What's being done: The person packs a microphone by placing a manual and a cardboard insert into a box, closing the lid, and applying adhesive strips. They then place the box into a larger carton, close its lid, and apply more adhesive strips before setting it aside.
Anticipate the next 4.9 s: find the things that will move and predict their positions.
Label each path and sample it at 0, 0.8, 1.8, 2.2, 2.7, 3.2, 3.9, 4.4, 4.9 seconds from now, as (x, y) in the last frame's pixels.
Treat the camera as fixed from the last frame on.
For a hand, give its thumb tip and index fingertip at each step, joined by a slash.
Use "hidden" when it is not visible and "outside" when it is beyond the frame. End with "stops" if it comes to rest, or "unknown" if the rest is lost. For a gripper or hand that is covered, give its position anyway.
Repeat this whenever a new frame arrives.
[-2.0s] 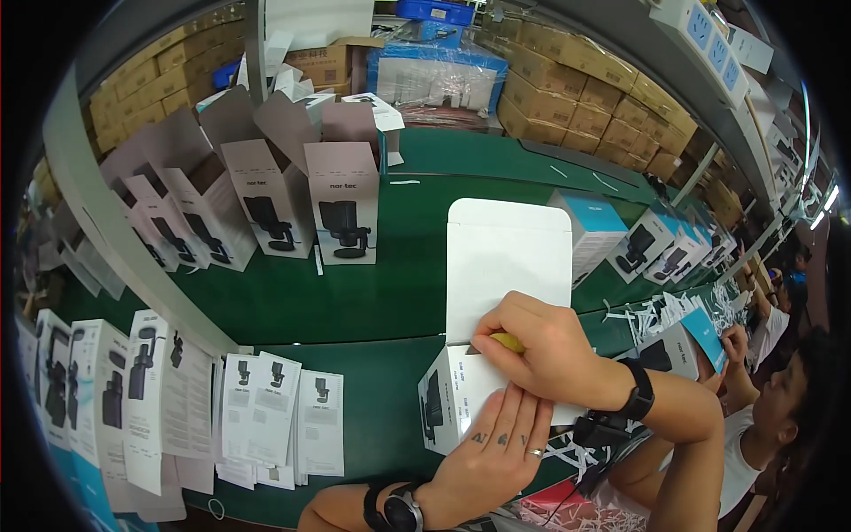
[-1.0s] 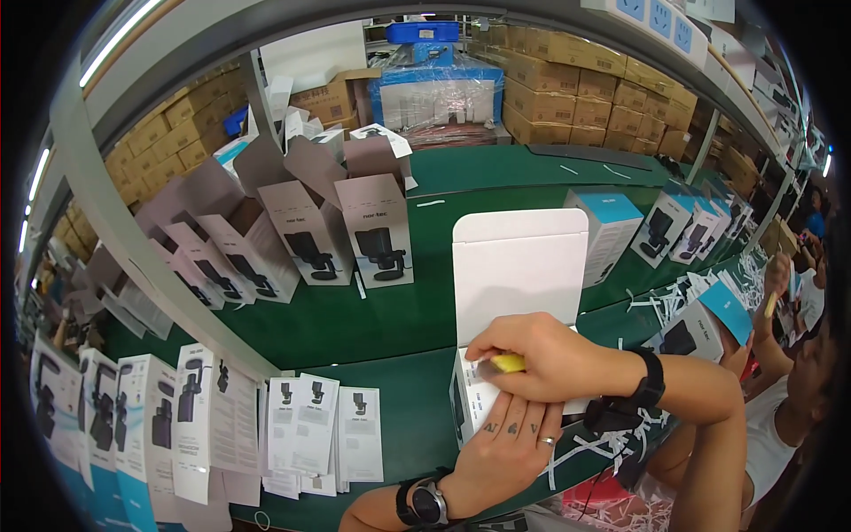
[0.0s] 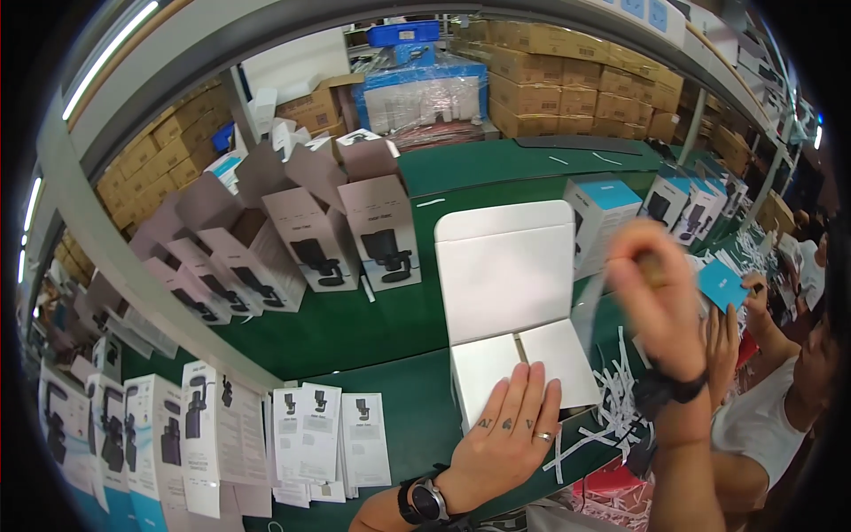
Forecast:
white and blue microphone box: (516, 359) (513, 415) (525, 441) (528, 417) (554, 393) (546, 394) (519, 396) (516, 381) (358, 270)
small yellow utility knife: (650, 267) (571, 398) (503, 392) (573, 413) (631, 426) (610, 439) hidden hidden (535, 419)
white adhesive backing strip: hidden (508, 441) (519, 451) (615, 454) hidden hidden hidden hidden hidden
left hand: (550, 420)/(547, 378) (495, 450)/(495, 422) (507, 462)/(514, 434) (509, 448)/(498, 393) (542, 447)/(534, 409) (514, 464)/(532, 433) (543, 463)/(548, 416) (494, 438)/(526, 336) (352, 269)/(336, 217)
right hand: (600, 285)/(602, 272) (552, 417)/(538, 396) (480, 417)/(473, 402) (658, 452)/(648, 429) (590, 435)/(601, 396) (574, 453)/(581, 420) (550, 457)/(557, 438) (588, 412)/(578, 406) (525, 414)/(520, 416)

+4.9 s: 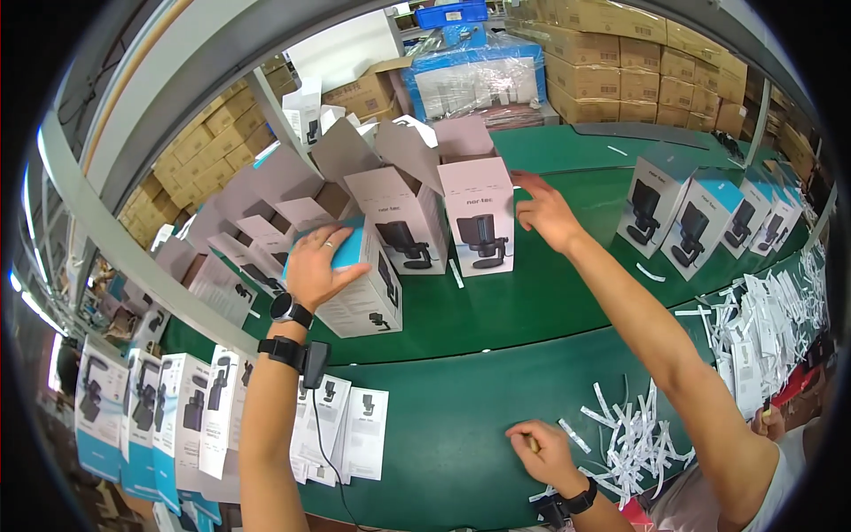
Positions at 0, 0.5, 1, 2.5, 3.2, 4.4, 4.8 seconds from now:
white and blue microphone box: (352, 282) (334, 309) stops
white and blue microphone box: (403, 223) (435, 243) (546, 433) (474, 419) (523, 377) (478, 386) (482, 388)
small yellow utility knife: (532, 443) (551, 438) hidden (608, 457) (667, 419) (582, 438) (586, 366)
white folded paper manual: (366, 434) (366, 434) (366, 434) (346, 366) hidden hidden hidden
left hand: (362, 274)/(346, 224) (420, 206)/(421, 199) (448, 445)/(465, 419) (383, 424)/(343, 341) (440, 402)/(388, 340) (513, 456)/(498, 386) (516, 458)/(515, 402)
right hand: (521, 436)/(517, 436) (534, 434)/(530, 429) (588, 444)/(596, 419) (587, 451)/(581, 453) (626, 415)/(646, 360) (533, 463)/(531, 414) (563, 361)/(573, 356)

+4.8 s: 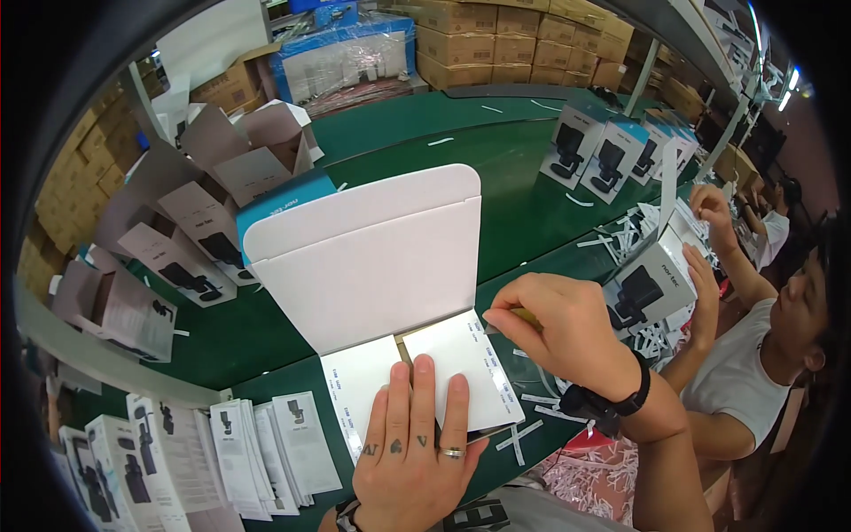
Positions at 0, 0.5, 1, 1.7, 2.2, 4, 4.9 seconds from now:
white and blue microphone box: (412, 372) (409, 368) (420, 368) (423, 390) (413, 389) (420, 450) (464, 438)
small yellow utility knife: (524, 318) (524, 318) (525, 319) (370, 357) (352, 391) (378, 461) (622, 384)
white adhesive backing strip: (342, 408) (342, 408) (342, 408) (342, 408) (333, 433) hidden hidden
left hand: (478, 437)/(459, 379) (468, 438)/(459, 374) (473, 441)/(470, 377) (489, 461)/(472, 414) (484, 459)/(466, 417) (423, 501)/(410, 465) (425, 483)/(415, 456)
right hand: (495, 319)/(506, 310) (482, 309)/(496, 305) (493, 342)/(501, 327) (368, 372)/(358, 356) (340, 404)/(336, 388) (361, 499)/(345, 489) (582, 397)/(580, 365)

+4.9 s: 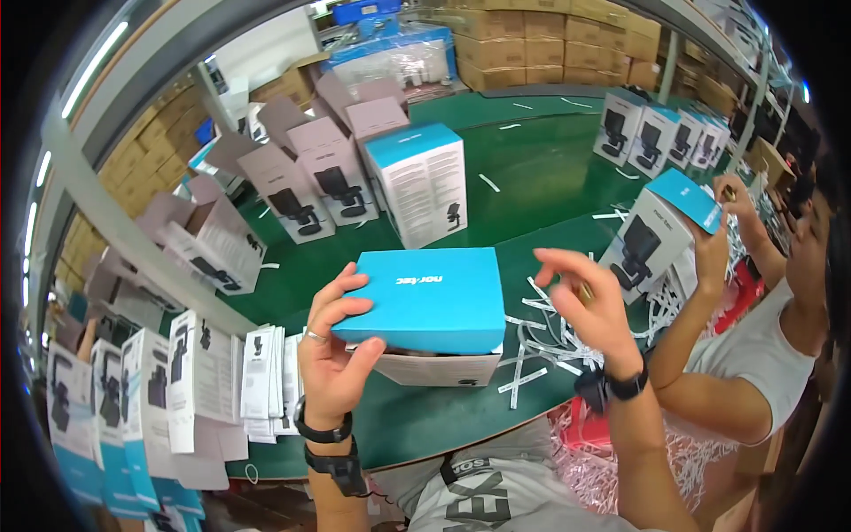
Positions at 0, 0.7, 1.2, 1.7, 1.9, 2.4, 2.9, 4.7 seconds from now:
white and blue microphone box: (425, 317) (424, 322) (441, 308) (477, 309) (419, 296) (295, 241) (284, 230) (284, 230)
white and blue microphone box: (335, 172) (335, 172) (335, 172) (335, 172) (335, 172) (335, 172) (335, 172) (373, 276)
small yellow utility knife: (584, 293) hidden hidden hidden (545, 182) hidden hidden hidden
left hand: (383, 344)/(373, 304) (397, 386)/(394, 347) (419, 386)/(417, 358) (489, 357)/(466, 274) (436, 340)/(410, 258) (294, 260)/(276, 194) (323, 162)/(305, 117) (335, 359)/(323, 339)
right hand: (543, 301)/(536, 268) (487, 365)/(487, 335) (479, 369)/(486, 331) (560, 316)/(538, 322) (579, 148)/(571, 168) (529, 265)/(520, 292) (520, 279)/(514, 304) (468, 369)/(472, 350)

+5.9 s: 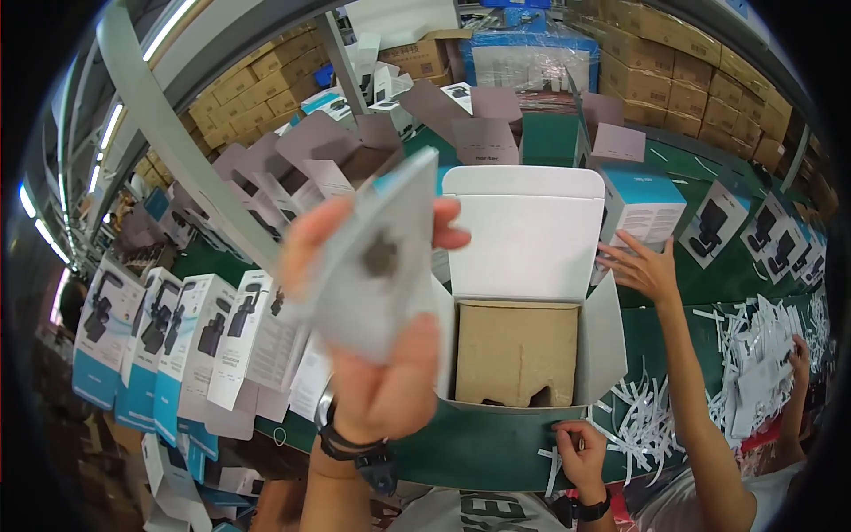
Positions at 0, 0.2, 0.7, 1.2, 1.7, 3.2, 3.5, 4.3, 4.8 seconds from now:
white and blue microphone box: (519, 339) (519, 339) (526, 354) (542, 309) (559, 304) (521, 321) stops
small yellow utility knife: hidden hidden hidden (634, 315) (630, 316) (498, 281) (506, 283) (510, 287) (504, 300)
white folded paper manual: (379, 259) (435, 343) hidden hidden hidden hidden hidden hidden hidden
left hand: (441, 314)/(334, 185) (465, 367)/(454, 256) (538, 427)/(533, 369) (574, 381)/(569, 330) (581, 377)/(579, 328) (551, 398)/(564, 357) (554, 392)/(561, 348) (551, 394)/(565, 358) (552, 394)/(561, 350)
right hand: (561, 435)/(560, 432) (570, 436)/(570, 428) (589, 430)/(605, 388) (614, 309)/(623, 304) (606, 309)/(618, 306) (497, 288)/(501, 279) (495, 295)/(497, 286) (495, 294)/(497, 285) (490, 304)/(492, 290)

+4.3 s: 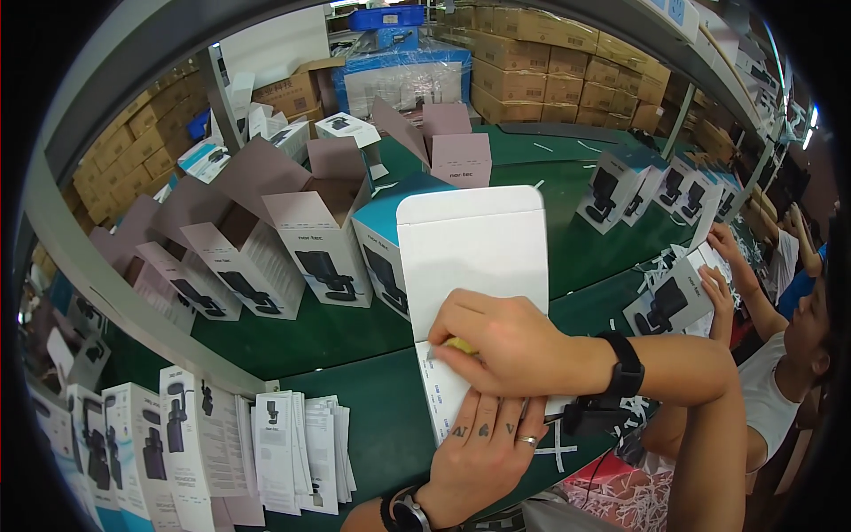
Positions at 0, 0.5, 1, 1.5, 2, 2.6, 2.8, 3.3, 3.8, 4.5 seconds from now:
white and blue microphone box: (485, 375) (485, 375) (505, 367) (477, 390) (464, 434) (482, 435) (471, 422) (512, 400) (523, 399) (514, 403)
small yellow utility knife: (460, 346) (461, 364) hidden hidden hidden (463, 398) (522, 410) (610, 420) hidden hidden
white adhesive backing strip: (433, 394) (435, 400) (611, 303) hidden hidden hidden hidden hidden hidden hidden
white adhesive backing strip: hidden hidden hidden (459, 429) (459, 429) (485, 443) (691, 380) hidden hidden hidden
left hand: (536, 431)/(539, 395) (538, 432)/(534, 389) (538, 426)/(543, 384) (492, 452)/(490, 410) (468, 468)/(459, 436) (475, 471)/(463, 426) (409, 439)/(365, 355) (491, 455)/(473, 422) (496, 487)/(504, 467) (530, 485)/(536, 431)
right hand: (445, 358)/(446, 348) (446, 372)/(443, 356) (628, 271)/(623, 244) (601, 440)/(557, 419) (380, 398)/(366, 386) (443, 436)/(427, 424) (699, 359)/(708, 299) (556, 427)/(574, 381) (572, 447)/(576, 421) (556, 455)/(565, 442)

